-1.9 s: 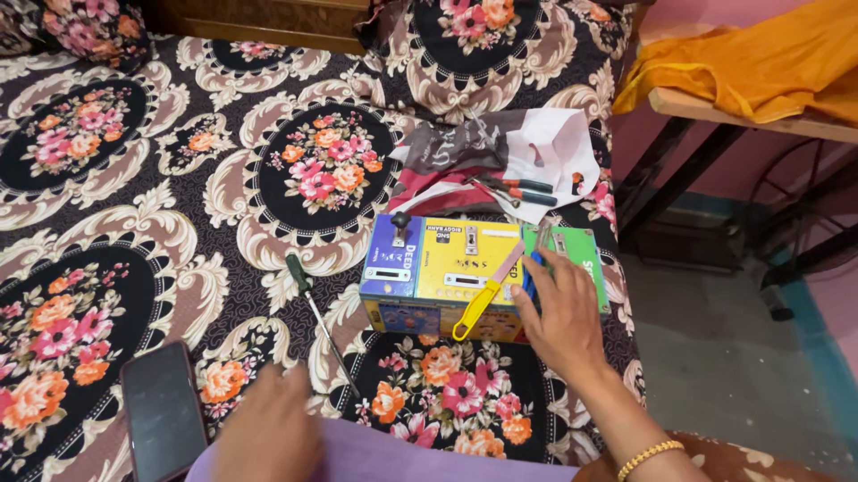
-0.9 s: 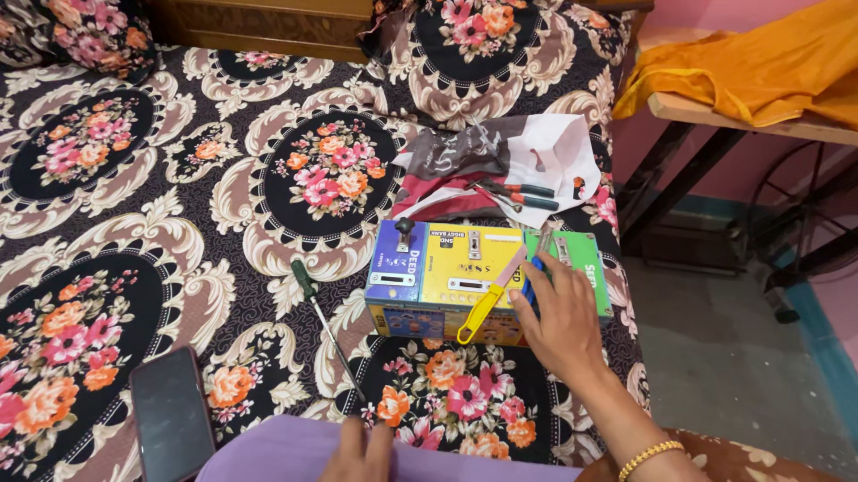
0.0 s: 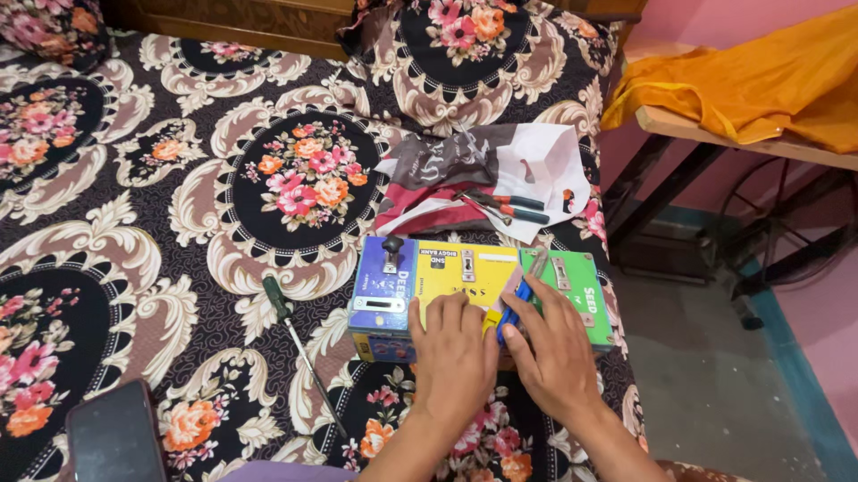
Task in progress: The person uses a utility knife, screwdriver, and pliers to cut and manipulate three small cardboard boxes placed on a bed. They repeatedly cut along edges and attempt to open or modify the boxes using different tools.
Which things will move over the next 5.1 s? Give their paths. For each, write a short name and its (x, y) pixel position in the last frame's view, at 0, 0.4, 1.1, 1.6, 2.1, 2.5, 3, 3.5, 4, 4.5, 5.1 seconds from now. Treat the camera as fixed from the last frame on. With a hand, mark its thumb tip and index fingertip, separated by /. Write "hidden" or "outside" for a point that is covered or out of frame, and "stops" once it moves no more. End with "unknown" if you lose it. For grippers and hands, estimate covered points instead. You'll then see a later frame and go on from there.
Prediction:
yellow-handled knife: (499, 308) (501, 316) (474, 306) (466, 297) (460, 307) (459, 306) (479, 317) (551, 323) (512, 393) (475, 364) (400, 382)
blue-handled peeler: (521, 295) (517, 315) (511, 326) (509, 330) (504, 334) (501, 342) (471, 393) (471, 393) hidden hidden (478, 380)
left hand: (495, 335)/(478, 315) (502, 336)/(474, 316) (476, 323)/(458, 311) (467, 328)/(456, 297) (453, 313)/(453, 306) (452, 313)/(459, 311) (488, 325)/(482, 324) (454, 299)/(454, 310) (367, 275)/(363, 269) (279, 305)/(269, 307) (277, 299)/(271, 304)
right hand: (509, 329)/(508, 295) (511, 330)/(513, 304) (517, 329)/(511, 306) (506, 334)/(505, 310) (503, 334)/(502, 311) (500, 338)/(496, 318) (504, 339)/(483, 307) (529, 311)/(517, 298) (470, 378)/(475, 372) (457, 374)/(486, 381) (507, 394)/(492, 367)

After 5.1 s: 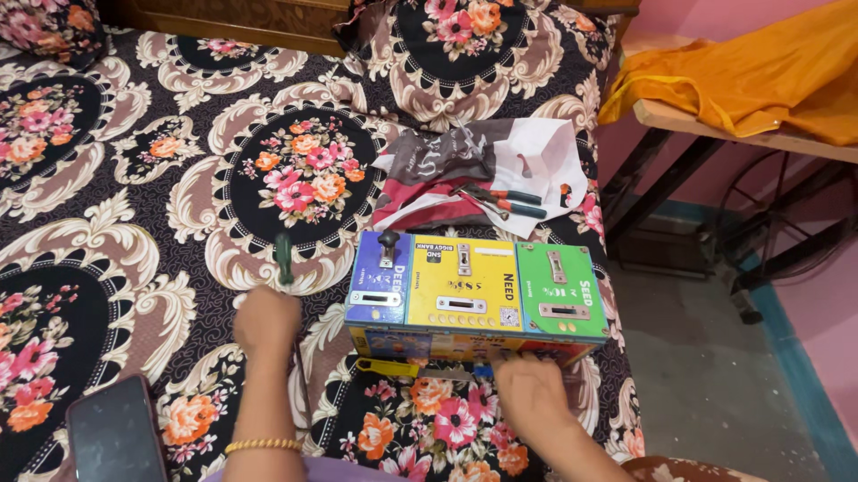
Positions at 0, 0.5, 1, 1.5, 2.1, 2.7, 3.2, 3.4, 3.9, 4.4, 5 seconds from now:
blue-handled peeler: (483, 371) (472, 370) (442, 387) (468, 381) stops
long green-handled screwdriver: (296, 335) (334, 318) (328, 323) (327, 308) (325, 267) stops
left hand: (283, 295)/(277, 300) (322, 307)/(304, 307) (315, 301)/(305, 299) (348, 248)/(358, 244) (357, 260)/(383, 250) (374, 267)/(377, 262) (380, 266)/(364, 245) (383, 266)/(378, 236) (384, 270)/(385, 235) (387, 270)/(384, 237) (395, 271)/(386, 229)
right hand: (512, 384)/(496, 357) (488, 387)/(487, 365) (457, 382)/(459, 371) (481, 339)/(502, 284) (479, 346)/(498, 288) stops

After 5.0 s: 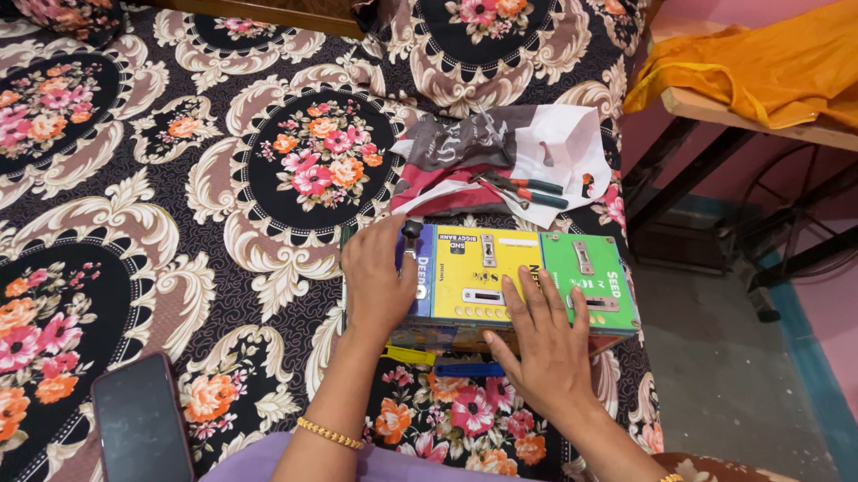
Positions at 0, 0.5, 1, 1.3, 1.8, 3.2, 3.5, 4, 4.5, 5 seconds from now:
left hand: (407, 258)/(399, 215) (409, 262)/(406, 218) (406, 263)/(408, 218) (405, 264)/(413, 219) (405, 263)/(417, 222) (373, 246)/(363, 229) (370, 246)/(364, 234) stops

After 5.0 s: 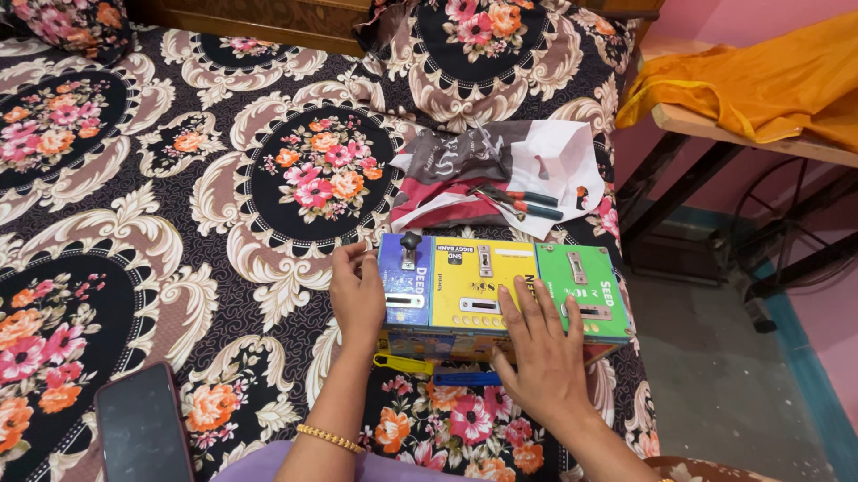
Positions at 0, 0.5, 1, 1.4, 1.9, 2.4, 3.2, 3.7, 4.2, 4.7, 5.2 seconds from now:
long green-handled screwdriver: hidden hidden hidden hidden (349, 305) (348, 293) (500, 216) (616, 264) (621, 264) (619, 267) (611, 274)
left hand: (368, 256)/(363, 247) (365, 257)/(363, 249) (364, 256)/(362, 249) (363, 255)/(362, 249) (342, 297)/(328, 293) (356, 313)/(346, 309) (469, 271)/(473, 270) (459, 284)/(457, 278) (449, 297)/(448, 289) stops
right hand: (495, 353)/(505, 290) (493, 352)/(505, 289) (493, 352)/(504, 290) (494, 352)/(504, 290) (495, 352)/(507, 288) (495, 351)/(506, 288) (573, 271)/(547, 248) (681, 241)/(657, 245) (669, 246)/(663, 241) (652, 258)/(654, 246) (641, 268)/(645, 251)

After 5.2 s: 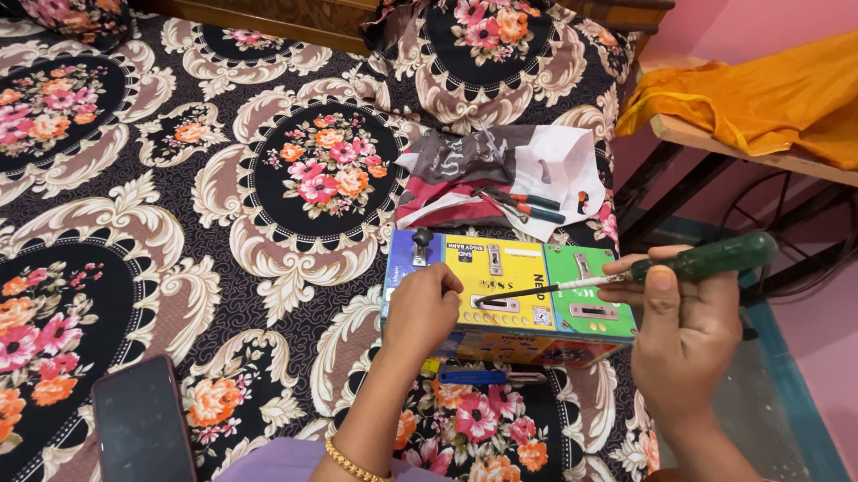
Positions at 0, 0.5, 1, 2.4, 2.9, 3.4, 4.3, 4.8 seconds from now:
blue-handled peeler: (492, 376) (492, 376) (492, 376) hidden hidden (442, 359) (536, 249) (528, 251)
long green-handled screwdriver: (627, 276) (609, 281) (632, 297) hidden hidden (438, 384) stops
pliers with green and orange handles: (523, 204) (523, 204) (523, 204) (498, 194) (505, 207) stops
left hand: (451, 294)/(454, 288) (451, 292)/(454, 288) (448, 289)/(450, 284) (406, 253)/(402, 249) (404, 252)/(401, 247) (394, 250)/(393, 245) (392, 248)/(396, 240) (404, 252)/(410, 246)
right hand: (660, 270)/(662, 253) (625, 276)/(625, 262) (639, 286)/(634, 271) (510, 216)/(511, 212) (507, 225)/(512, 216) (475, 369)/(477, 361) (540, 255)/(542, 242) (531, 257)/(535, 245)

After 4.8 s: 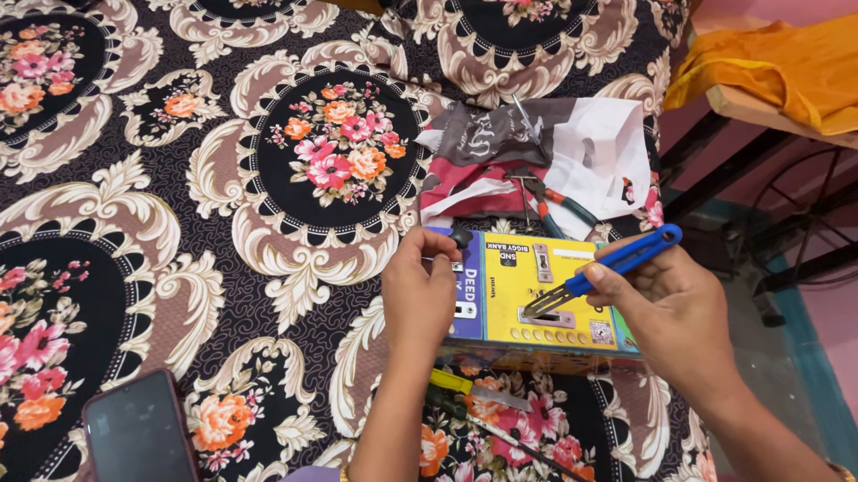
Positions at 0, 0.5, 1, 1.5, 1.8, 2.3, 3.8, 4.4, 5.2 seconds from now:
blue-handled peeler: (602, 272) (538, 259) (558, 241) (722, 203) (695, 200) (681, 202) (676, 185) (461, 461) hidden
long green-handled screwdriver: (499, 432) (499, 432) (499, 432) (499, 432) (499, 432) (499, 432) (499, 432) (449, 401) (739, 389)
left hand: (442, 259)/(448, 251) (418, 258)/(421, 249) (417, 254)/(420, 244) (435, 255)/(427, 238) (430, 250)/(416, 234) (438, 252)/(425, 236) (438, 252)/(430, 237) (430, 253)/(415, 232) (431, 296)/(402, 294)
right hand: (597, 274)/(600, 257) (528, 262)/(538, 244) (559, 236)/(569, 222) (735, 187)/(747, 181) (710, 184)/(713, 182) (679, 191)/(686, 192) (676, 173)/(655, 184) (455, 425)/(465, 402) (694, 289)/(680, 284)

